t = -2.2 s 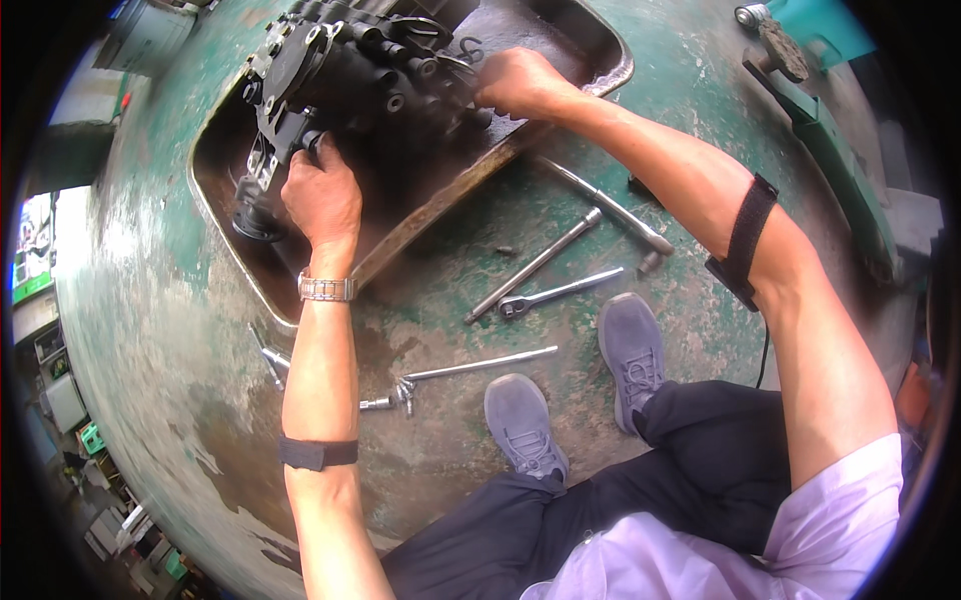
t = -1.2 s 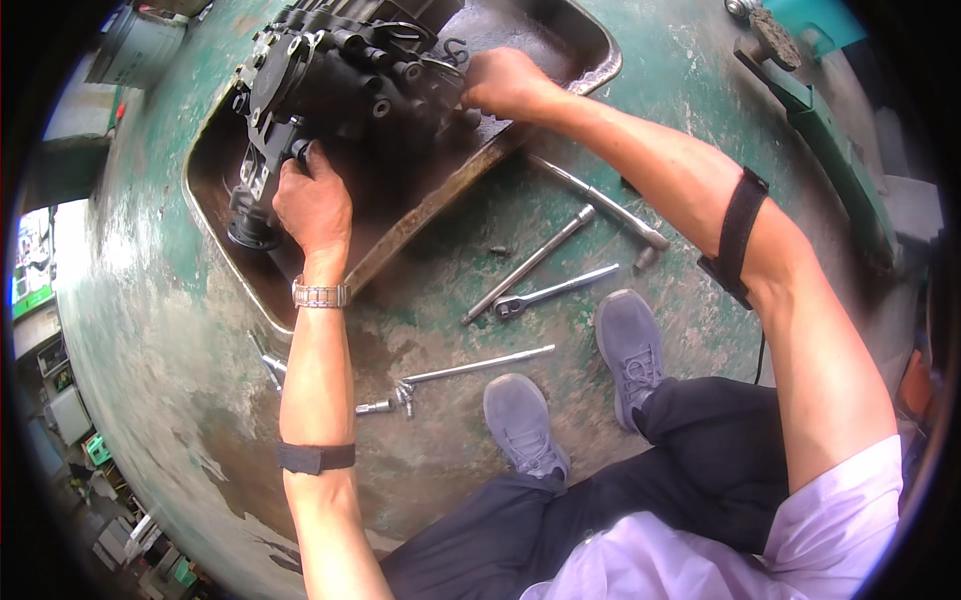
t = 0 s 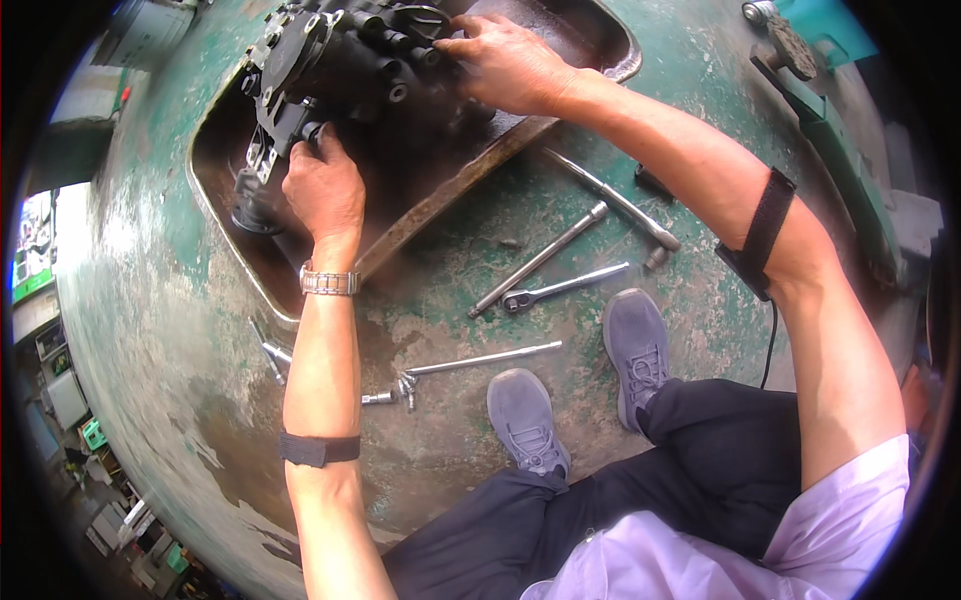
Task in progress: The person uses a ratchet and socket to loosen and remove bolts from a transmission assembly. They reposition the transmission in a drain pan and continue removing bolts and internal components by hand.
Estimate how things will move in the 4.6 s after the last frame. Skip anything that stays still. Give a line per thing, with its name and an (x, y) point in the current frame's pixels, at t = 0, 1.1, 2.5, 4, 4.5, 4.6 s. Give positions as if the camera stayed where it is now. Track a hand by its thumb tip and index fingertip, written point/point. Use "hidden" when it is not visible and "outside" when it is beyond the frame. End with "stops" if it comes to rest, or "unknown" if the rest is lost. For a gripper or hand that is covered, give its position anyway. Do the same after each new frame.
right hand: (465, 76)/(440, 38) (454, 72)/(436, 45) (433, 64)/(445, 46) (444, 38)/(453, 23) (527, 63)/(532, 51) (512, 70)/(520, 50)

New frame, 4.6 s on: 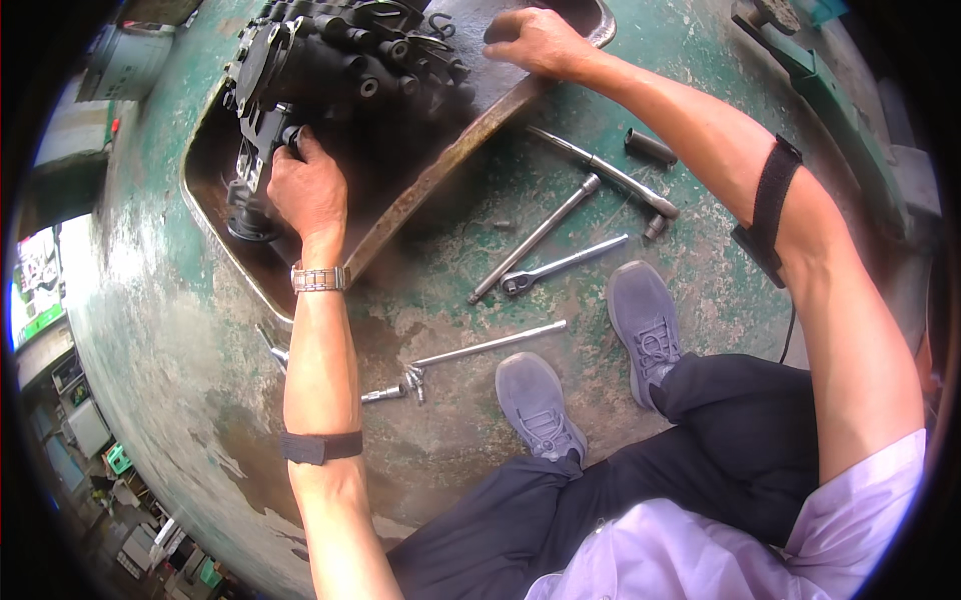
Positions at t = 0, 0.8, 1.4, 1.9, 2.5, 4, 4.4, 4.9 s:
right hand: (484, 53)/(492, 33) (447, 91)/(466, 83) (440, 97)/(455, 77) (446, 91)/(457, 82) (451, 82)/(445, 64) (399, 41)/(411, 34) (400, 46)/(408, 42) (398, 43)/(407, 41)

